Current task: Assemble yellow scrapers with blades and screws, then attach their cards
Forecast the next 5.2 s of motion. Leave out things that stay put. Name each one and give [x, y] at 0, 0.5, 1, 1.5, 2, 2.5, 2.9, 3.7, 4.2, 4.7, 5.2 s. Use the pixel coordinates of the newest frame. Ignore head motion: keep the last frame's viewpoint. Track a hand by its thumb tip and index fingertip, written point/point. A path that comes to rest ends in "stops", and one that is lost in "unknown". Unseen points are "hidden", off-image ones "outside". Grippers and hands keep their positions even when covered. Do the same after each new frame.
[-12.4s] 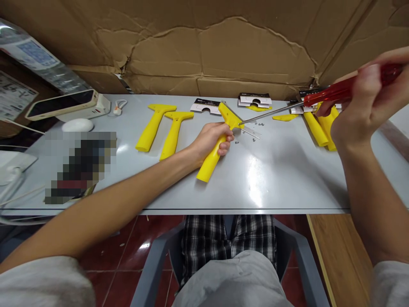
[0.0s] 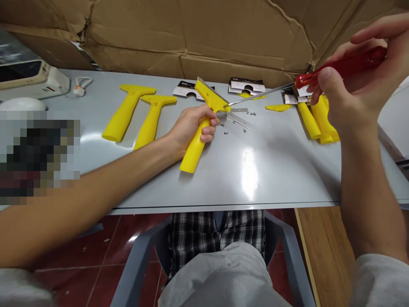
red-handled screwdriver: [305, 80] [305, 80] [304, 81] [303, 83] [301, 81] [298, 85] [297, 84] [295, 87] [294, 86] [291, 90] [312, 72]
right hand: [326, 73]/[345, 42] [321, 76]/[351, 28] [319, 79]/[340, 46] [324, 92]/[348, 32] [321, 79]/[338, 51] [337, 50]/[341, 68] [319, 90]/[332, 65] [316, 85]/[328, 61] [316, 77]/[321, 53] [302, 85]/[311, 76] [333, 58]/[335, 69]

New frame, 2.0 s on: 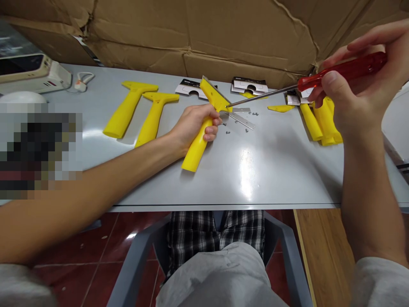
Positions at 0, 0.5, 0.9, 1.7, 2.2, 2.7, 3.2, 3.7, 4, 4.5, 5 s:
yellow scraper with blade: [204, 125] [205, 127] [205, 126] [204, 125] [204, 125] [203, 124] [206, 124] [193, 102] [195, 105] [196, 93] [223, 101]
red-handled screwdriver: [307, 83] [304, 86] [303, 85] [301, 88] [300, 87] [297, 91] [312, 79] [275, 95] [255, 108] [270, 115] [270, 115]
left hand: [221, 118]/[209, 110] [221, 117]/[210, 109] [221, 116]/[209, 110] [221, 113]/[209, 109] [221, 113]/[208, 109] [219, 111]/[208, 108] [221, 114]/[212, 110] [201, 83]/[205, 84] [194, 70]/[212, 80] [191, 52]/[199, 76] [216, 83]/[213, 90]
right hand: [327, 81]/[345, 53] [345, 52]/[346, 71] [324, 92]/[338, 67] [322, 87]/[333, 63] [321, 78]/[327, 55] [308, 87]/[316, 78] [339, 61]/[340, 71] [283, 100]/[293, 99] [267, 119]/[270, 113] [239, 118]/[242, 113] [211, 113]/[218, 99]

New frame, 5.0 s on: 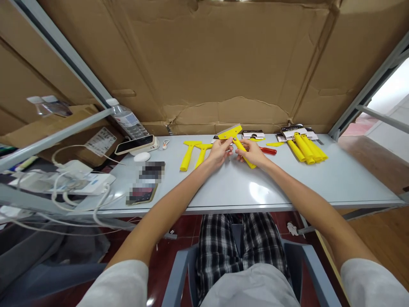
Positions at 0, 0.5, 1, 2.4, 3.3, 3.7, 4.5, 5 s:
yellow scraper with blade: [238, 145] [249, 148] [246, 152] [240, 158] stops
left hand: [235, 138]/[233, 141] [231, 162]/[233, 161] [229, 161]/[232, 163] [231, 144]/[233, 144] [233, 148]/[230, 141] stops
right hand: [233, 152]/[235, 144] [240, 146]/[246, 145] [239, 150]/[244, 149] [234, 158]/[235, 159] stops

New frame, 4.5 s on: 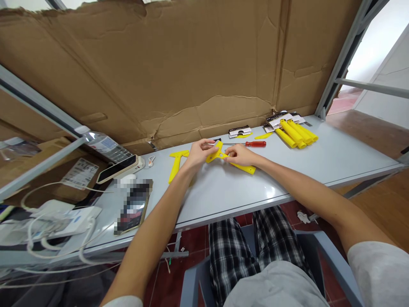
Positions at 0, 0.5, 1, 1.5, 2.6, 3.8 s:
yellow scraper with blade: [229, 159] [230, 159] [230, 159] [230, 159] [224, 157] [212, 155]
right hand: [224, 160]/[226, 161] [224, 160]/[226, 161] [224, 160]/[226, 162] [224, 160]/[227, 162] [219, 158]/[219, 155] [242, 161]/[236, 160]

